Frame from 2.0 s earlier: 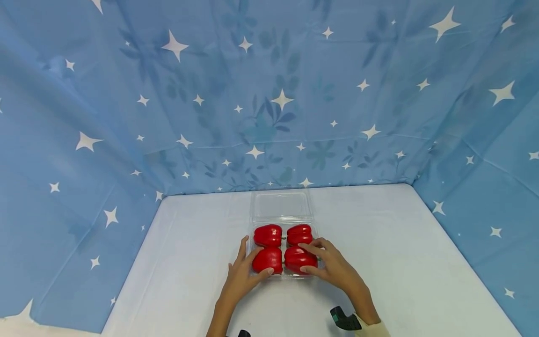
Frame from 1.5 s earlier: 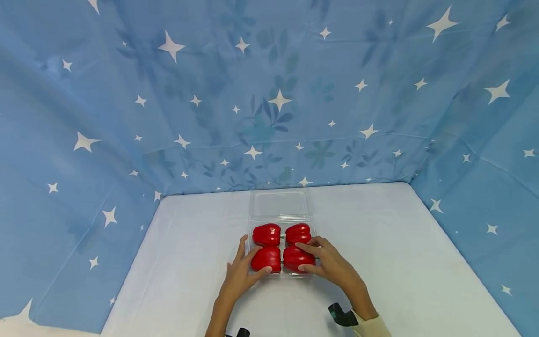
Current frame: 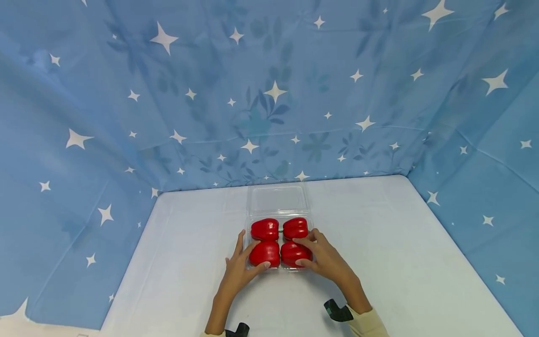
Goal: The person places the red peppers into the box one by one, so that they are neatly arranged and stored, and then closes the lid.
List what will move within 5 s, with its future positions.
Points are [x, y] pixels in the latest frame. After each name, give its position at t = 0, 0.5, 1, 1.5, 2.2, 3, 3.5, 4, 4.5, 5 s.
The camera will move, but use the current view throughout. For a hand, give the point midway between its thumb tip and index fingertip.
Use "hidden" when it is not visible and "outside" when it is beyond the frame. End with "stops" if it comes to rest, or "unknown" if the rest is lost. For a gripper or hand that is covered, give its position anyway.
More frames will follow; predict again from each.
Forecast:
right hand: [299, 254] [300, 253] [299, 254] [305, 248] [317, 230] [319, 199] [313, 198] [314, 196] [315, 187] [321, 181]

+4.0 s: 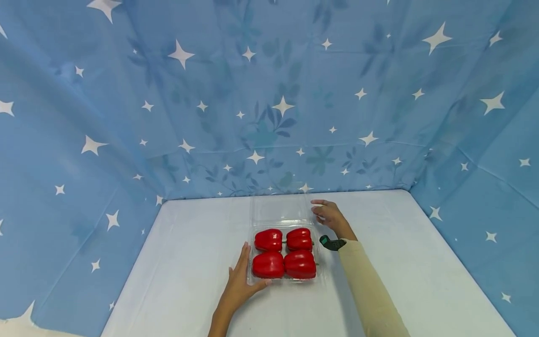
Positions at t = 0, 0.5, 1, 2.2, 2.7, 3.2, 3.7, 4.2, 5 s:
clear plastic box with hinged lid: [284, 239] [284, 234] [285, 234] [285, 248] [284, 251] stops
right hand: [317, 207] [319, 197] [325, 191] [333, 230] [332, 256] [331, 267] [332, 269] [329, 283] [329, 283]

